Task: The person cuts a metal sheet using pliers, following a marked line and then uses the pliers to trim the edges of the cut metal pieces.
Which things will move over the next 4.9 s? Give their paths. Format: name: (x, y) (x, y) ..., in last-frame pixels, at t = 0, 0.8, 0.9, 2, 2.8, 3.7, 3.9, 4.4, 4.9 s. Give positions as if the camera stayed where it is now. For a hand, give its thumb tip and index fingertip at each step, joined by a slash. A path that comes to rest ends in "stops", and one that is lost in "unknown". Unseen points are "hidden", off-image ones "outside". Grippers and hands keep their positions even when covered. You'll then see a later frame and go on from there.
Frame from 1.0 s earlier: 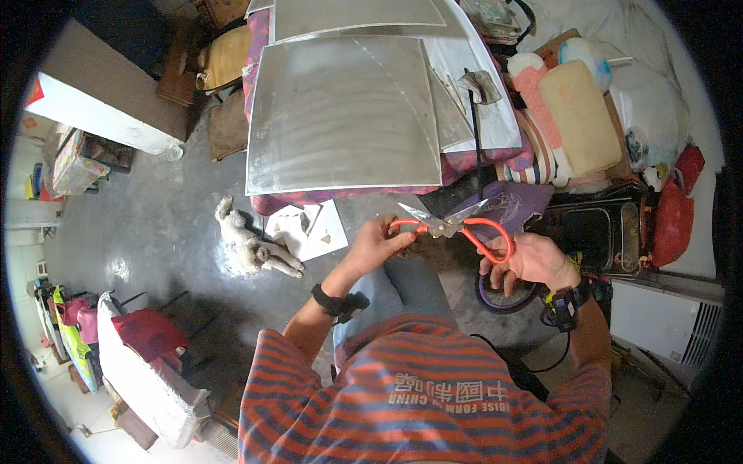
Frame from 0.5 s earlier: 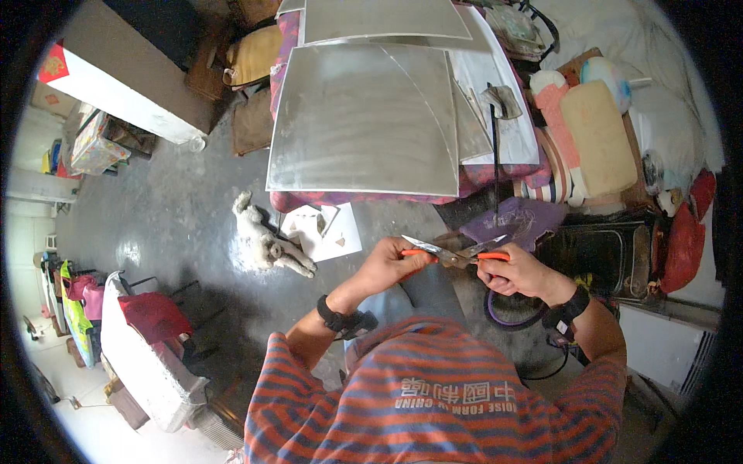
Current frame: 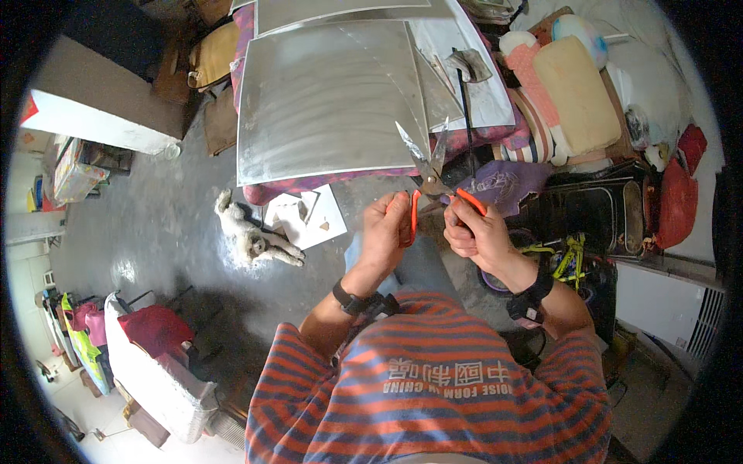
orange-handled metal snips: (433, 189) (454, 216) (452, 215) (433, 202) (434, 203) (436, 200) (435, 196) (436, 194) (437, 187)
large metal sheet with a curved marked line: (332, 99) (332, 99) (332, 99) (337, 119) (335, 123) stops
left hand: (401, 190)/(402, 214) (418, 186)/(422, 193) (413, 180)/(416, 187) (418, 169)/(420, 173) (419, 171)/(422, 176) stops
right hand: (458, 199)/(456, 223) (448, 226)/(445, 218) (445, 224)/(444, 219) (428, 208)/(424, 198) (427, 199)/(427, 199) (428, 197)/(429, 195) (427, 192)/(427, 194) (428, 188)/(427, 192) (425, 182)/(427, 186)

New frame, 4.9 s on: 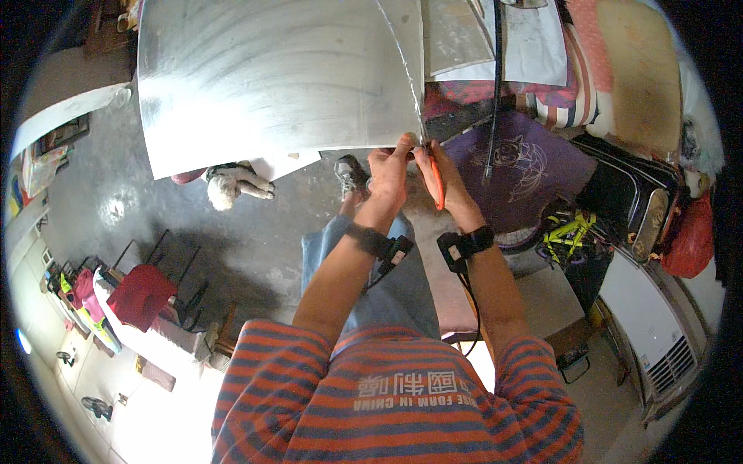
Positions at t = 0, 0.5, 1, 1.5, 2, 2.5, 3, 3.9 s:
orange-handled metal snips: (431, 159) (428, 158) (426, 156) (425, 158) (456, 197) (471, 179) (444, 116) (432, 120)
large metal sheet with a curved marked line: (279, 63) (278, 64) (277, 66) (279, 66) (281, 63) (279, 53) (276, 29) (264, 41)
left hand: (405, 136)/(409, 143) (407, 136)/(410, 140) (401, 141)/(407, 150) (400, 137)/(407, 143) (399, 136)/(404, 140) (401, 160)/(404, 160) (303, 146)/(313, 141) (287, 191)/(276, 181)
right hand: (413, 152)/(417, 152) (415, 148)/(417, 148) (412, 143)/(415, 151) (412, 146)/(413, 153) (440, 197)/(441, 215) (450, 167)/(449, 180) (421, 113)/(440, 111) (404, 116)/(408, 118)

